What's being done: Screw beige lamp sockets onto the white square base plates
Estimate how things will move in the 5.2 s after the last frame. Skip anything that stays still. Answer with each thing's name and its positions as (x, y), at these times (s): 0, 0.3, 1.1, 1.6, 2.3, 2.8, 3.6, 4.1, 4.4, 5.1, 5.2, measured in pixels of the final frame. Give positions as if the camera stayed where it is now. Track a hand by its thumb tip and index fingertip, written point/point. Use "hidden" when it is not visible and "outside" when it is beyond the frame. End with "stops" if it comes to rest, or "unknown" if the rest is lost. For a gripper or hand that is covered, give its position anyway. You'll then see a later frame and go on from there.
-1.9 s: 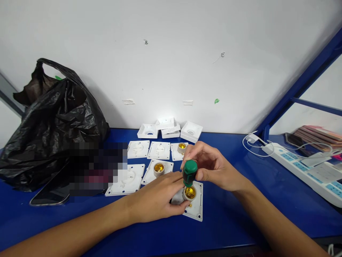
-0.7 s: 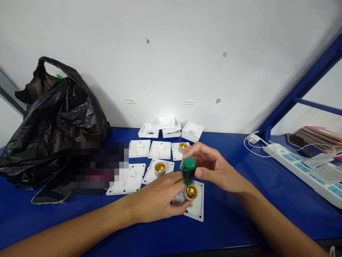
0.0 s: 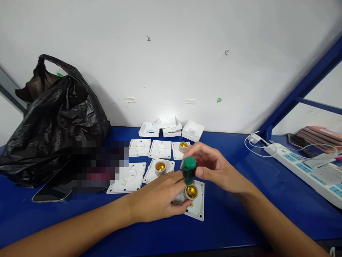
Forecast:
green and black screwdriver: (189, 172) (189, 172) (188, 175) (187, 175) (187, 176) (187, 175) (187, 175) (185, 177) (183, 178) (181, 182) (181, 181)
right hand: (193, 177)/(186, 162) (193, 178)/(186, 162) (191, 183)/(186, 166) (190, 183)/(184, 167) (189, 184)/(183, 167) (191, 181)/(183, 167) (190, 182)/(182, 168) (188, 182)/(180, 172) (186, 184)/(179, 174) (184, 188)/(177, 179) (184, 188)/(177, 179)

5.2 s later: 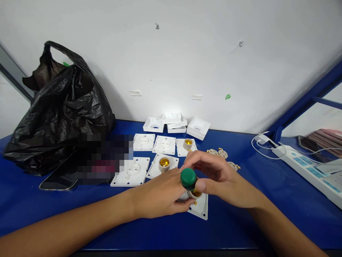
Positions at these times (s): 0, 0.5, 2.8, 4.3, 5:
green and black screwdriver: (189, 179) (189, 180) (185, 188) (198, 165) (198, 164)
right hand: (192, 186)/(184, 176) (193, 186)/(184, 176) (188, 197)/(178, 183) (204, 166)/(188, 158) (205, 161)/(188, 157)

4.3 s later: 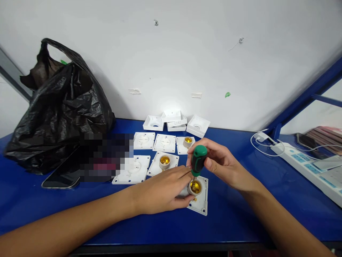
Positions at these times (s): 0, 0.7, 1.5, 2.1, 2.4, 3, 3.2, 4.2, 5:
green and black screwdriver: (198, 162) (198, 161) (200, 164) (205, 166) (205, 165) (207, 159) stops
right hand: (204, 163)/(189, 155) (205, 158)/(189, 154) (208, 167)/(191, 156) (212, 173)/(200, 156) (207, 179)/(205, 152) (208, 163)/(205, 143) (208, 166)/(206, 145) (205, 169)/(206, 146) (204, 168)/(205, 147)

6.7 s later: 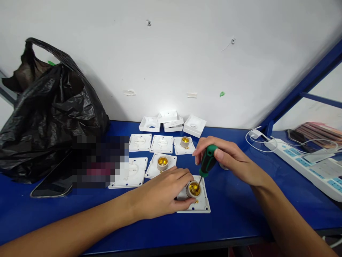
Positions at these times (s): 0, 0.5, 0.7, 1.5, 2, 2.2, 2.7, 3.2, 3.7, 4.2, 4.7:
green and black screwdriver: (207, 163) (209, 164) (210, 165) (207, 153) (200, 152) (208, 157) (216, 145) (217, 147) (214, 148) (238, 140) (225, 145)
white base plate with lamp socket: (194, 195) (195, 195) (194, 195) (195, 194) (192, 184) (192, 179) (191, 172) (195, 173) stops
white square base plate: (162, 144) (162, 144) (162, 144) (162, 144) (162, 144) (162, 144) (162, 144) (165, 144) (165, 135) (199, 180) (202, 191)
left hand: (194, 202)/(192, 190) (193, 202)/(192, 190) (194, 201)/(192, 190) (195, 200)/(191, 191) (192, 187)/(193, 177) (189, 181)/(191, 172) (186, 169)/(186, 158) (166, 144)/(164, 147) (167, 142)/(165, 146) (203, 201)/(204, 205) (173, 154)/(164, 157)
right hand: (214, 152)/(195, 158) (219, 161)/(200, 162) (214, 168)/(205, 163) (209, 134)/(201, 139) (198, 132)/(197, 141) (209, 136)/(207, 142) (221, 133)/(224, 135) (216, 137)/(219, 139) (213, 138)/(216, 140) (258, 121)/(249, 129) (233, 129)/(231, 135)

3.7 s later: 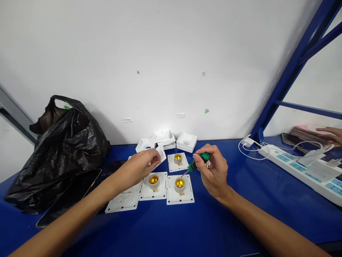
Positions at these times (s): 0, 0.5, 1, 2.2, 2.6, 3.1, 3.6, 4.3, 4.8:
green and black screwdriver: (196, 164) (215, 154) (205, 160) (209, 159) (196, 168) (196, 162) (202, 159) (205, 151) (208, 161)
white base plate with lamp socket: (180, 189) (180, 189) (180, 189) (172, 185) (166, 190) (155, 184) stops
white base plate with lamp socket: (154, 186) (154, 186) (158, 183) (159, 162) stops
white square base plate: (158, 155) (189, 197) (192, 208) (192, 208) (192, 208) (189, 192) stops
left hand: (160, 162)/(159, 166) (194, 219)/(195, 224) (167, 172)/(160, 176) (185, 183)/(178, 181) (167, 178)/(170, 182) (192, 210)/(188, 202) (189, 205)/(187, 199) (189, 206)/(185, 205) (189, 209)/(186, 206)
right hand: (194, 155)/(196, 157) (226, 137)/(223, 144) (210, 144)/(210, 150) (220, 139)/(217, 147) (189, 153)/(194, 159) (193, 148)/(196, 153) (199, 144)/(202, 150) (194, 152)/(196, 151) (200, 168)/(203, 165)

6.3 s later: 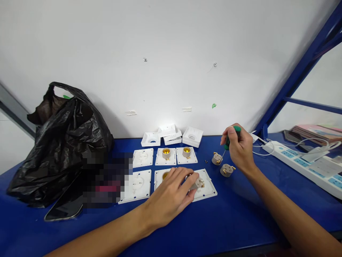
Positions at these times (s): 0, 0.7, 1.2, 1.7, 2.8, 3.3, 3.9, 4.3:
green and black screwdriver: (229, 141) (218, 149) (218, 149) (219, 150) (218, 151) (217, 151) (219, 151) (219, 148)
white square base plate: (200, 185) (200, 185) (200, 185) (200, 185) (201, 184) (200, 184) (200, 188) (203, 197)
beige lamp socket: (196, 183) (196, 178) (197, 179) (199, 181) (202, 178) (202, 178) (204, 182) (207, 191)
left hand: (196, 188)/(200, 178) (196, 184)/(198, 170) (181, 183)/(202, 184) (194, 187)/(202, 178) (204, 185)/(199, 171) (201, 182)/(200, 173) (204, 189)/(205, 179) (209, 200)/(205, 186)
right hand: (228, 126)/(225, 138) (212, 141)/(213, 148) (210, 142)/(212, 149) (210, 142)/(213, 150) (209, 143)/(212, 151) (209, 144)/(212, 151) (210, 143)/(213, 152) (211, 141)/(213, 149)

